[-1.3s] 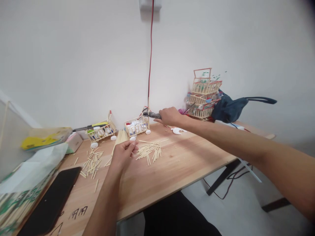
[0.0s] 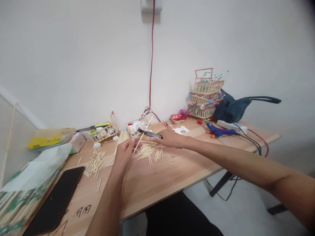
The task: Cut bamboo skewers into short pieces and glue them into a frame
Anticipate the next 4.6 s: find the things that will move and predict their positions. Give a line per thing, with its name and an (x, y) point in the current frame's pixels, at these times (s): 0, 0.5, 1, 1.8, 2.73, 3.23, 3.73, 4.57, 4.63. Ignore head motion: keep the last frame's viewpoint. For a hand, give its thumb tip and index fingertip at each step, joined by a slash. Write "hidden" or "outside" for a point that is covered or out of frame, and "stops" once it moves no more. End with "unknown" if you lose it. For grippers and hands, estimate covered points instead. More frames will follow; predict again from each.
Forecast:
black ratchet cutter: (149, 134) (148, 137) (150, 138) (132, 163) (134, 157) (166, 127) (162, 129) stops
bamboo skewer piece: (142, 136) (143, 136) (145, 136) hidden hidden (85, 176) (111, 163) (156, 148) (155, 148)
left hand: (136, 138)/(139, 141) (141, 141)/(144, 145) (142, 143)/(145, 145) unknown
right hand: (149, 138)/(161, 144) (148, 142)/(158, 148) (150, 143)/(160, 150) (133, 171)/(145, 168) (136, 164)/(149, 169) (166, 127)/(161, 138) (160, 134)/(155, 139) (157, 138)/(157, 141) (156, 139)/(157, 142)

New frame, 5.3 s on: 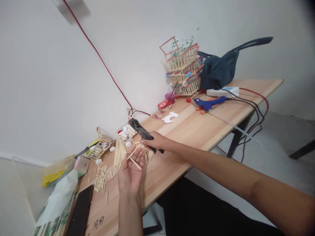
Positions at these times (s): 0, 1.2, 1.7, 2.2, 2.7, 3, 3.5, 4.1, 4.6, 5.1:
black ratchet cutter: (141, 130) (141, 133) (141, 132) (139, 133) (137, 136) (135, 138) (135, 140) (135, 139) (139, 134) (143, 128)
bamboo skewer piece: (134, 151) (125, 168) (133, 167) (135, 167) (141, 165) (144, 159) (146, 162) (140, 158) (131, 165) (131, 171)
short bamboo stick: (135, 163) (137, 170) (132, 170) (137, 169) (142, 169) (150, 166) (148, 168) hidden hidden (131, 173)
left hand: (128, 153)/(133, 146) (130, 167)/(128, 167) (137, 167)/(138, 164) (139, 165)/(140, 162) (145, 165)/(145, 162) (153, 163)/(154, 161) (150, 163)/(150, 161) (143, 160)/(143, 159) (131, 167)/(133, 167) (127, 167)/(126, 167)
right hand: (140, 142)/(146, 146) (141, 143)/(143, 146) (141, 144)/(144, 147) (140, 145)/(142, 147) (138, 149)/(140, 150) (140, 151)/(140, 153) (140, 152)/(142, 152) (139, 150)/(141, 152) (139, 146)/(142, 148) (140, 139)/(143, 143)

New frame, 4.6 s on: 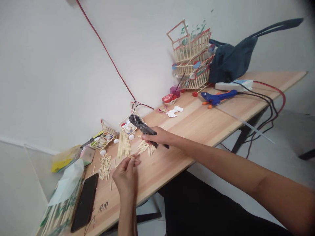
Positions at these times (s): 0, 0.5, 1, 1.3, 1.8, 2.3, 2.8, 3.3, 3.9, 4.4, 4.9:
black ratchet cutter: (142, 127) (146, 121) (148, 121) (153, 115) (156, 115) (157, 111) (156, 100) (162, 103) (163, 102) (166, 101) (166, 102)
bamboo skewer piece: (134, 157) (134, 162) (136, 164) (134, 165) (135, 167) (132, 166) hidden hidden hidden (152, 122) (152, 122)
short bamboo stick: hidden (134, 164) (137, 166) (135, 167) (136, 168) (133, 168) hidden hidden hidden (149, 124) (149, 124)
left hand: (133, 158)/(136, 158) (130, 159)/(129, 158) (133, 159)/(132, 160) (132, 160)/(132, 162) (133, 162)/(132, 164) (130, 162)/(129, 162) (123, 155)/(126, 155) (148, 124)/(151, 123) (149, 121)/(150, 120) (150, 135)/(151, 136) (157, 128)/(157, 129)
right hand: (142, 138)/(145, 140) (143, 132)/(146, 136) (144, 130)/(146, 133) (148, 122)/(149, 125) (149, 122)/(150, 123) (152, 119)/(153, 120) (149, 106)/(153, 108) (156, 107)/(157, 109) (157, 106)/(157, 108) (160, 106)/(160, 107) (160, 106)/(160, 107)

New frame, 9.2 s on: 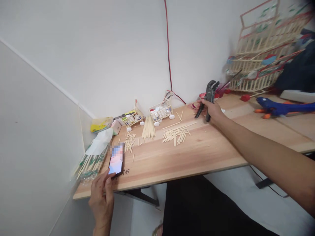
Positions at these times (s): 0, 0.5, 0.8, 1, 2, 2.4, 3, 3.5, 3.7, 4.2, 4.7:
left hand: (110, 181)/(111, 170) (95, 163)/(88, 154) (96, 171)/(90, 162) (103, 168)/(97, 159) (105, 169)/(105, 163) (103, 171)/(101, 163) (106, 169)/(105, 160) (102, 171)/(99, 162) (104, 171)/(105, 164) (94, 172)/(87, 164) (98, 172)/(93, 164)

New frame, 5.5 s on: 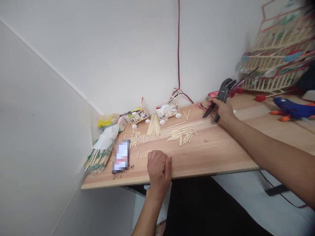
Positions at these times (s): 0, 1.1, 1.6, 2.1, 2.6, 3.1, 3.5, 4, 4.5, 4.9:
black ratchet cutter: (222, 96) (225, 93) (216, 92) (197, 105) (201, 104) (209, 108) (203, 102) (197, 104) (200, 103) (201, 102)
left hand: (166, 159)/(170, 166) (221, 135)/(218, 131) (208, 114)/(196, 101) (205, 119)/(196, 118) (207, 120)/(196, 121) (209, 122)/(199, 117) (199, 119)/(193, 110) (192, 123)/(194, 119) (195, 121)/(193, 119) (195, 121)/(194, 117)
right hand: (211, 100)/(210, 100) (213, 97)/(213, 98) (207, 96)/(207, 101) (191, 110)/(191, 117) (191, 112)/(192, 119) (197, 118)/(196, 122) (196, 107)/(194, 110) (191, 110)/(191, 112) (193, 110)/(191, 112) (195, 108)/(192, 110)

